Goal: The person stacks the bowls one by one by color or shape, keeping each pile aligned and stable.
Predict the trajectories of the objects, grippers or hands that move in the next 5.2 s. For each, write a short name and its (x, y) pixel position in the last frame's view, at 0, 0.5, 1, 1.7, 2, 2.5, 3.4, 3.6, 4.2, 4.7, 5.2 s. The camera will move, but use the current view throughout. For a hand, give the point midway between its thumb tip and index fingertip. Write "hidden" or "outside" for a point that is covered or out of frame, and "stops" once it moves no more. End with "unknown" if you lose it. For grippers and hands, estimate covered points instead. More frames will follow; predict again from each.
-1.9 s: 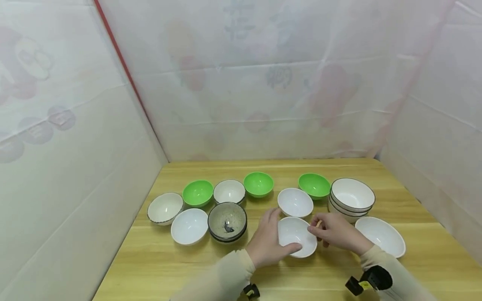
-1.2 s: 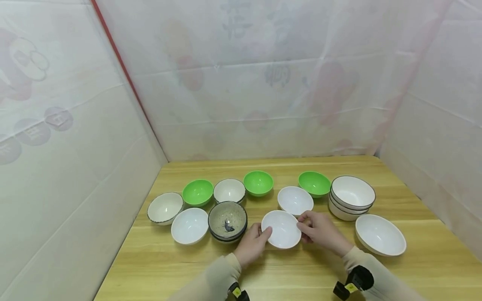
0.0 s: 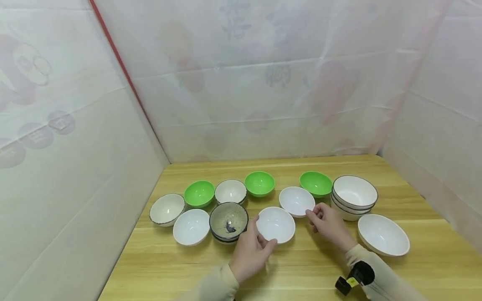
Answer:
plain white bowl: (297, 201) (297, 201) (297, 201) (297, 201) (295, 198) (291, 198) (281, 213) (278, 213) (273, 217) (271, 216) (268, 211)
left hand: (272, 229) (274, 222) (276, 230) (274, 230) (274, 229) (270, 227) (270, 227) (269, 223) (268, 222) (269, 219) (268, 216)
right hand: (314, 215) (316, 208) (314, 206) (314, 206) (313, 202) (310, 198) (297, 205) (294, 207) (287, 209) (285, 207) (281, 203)

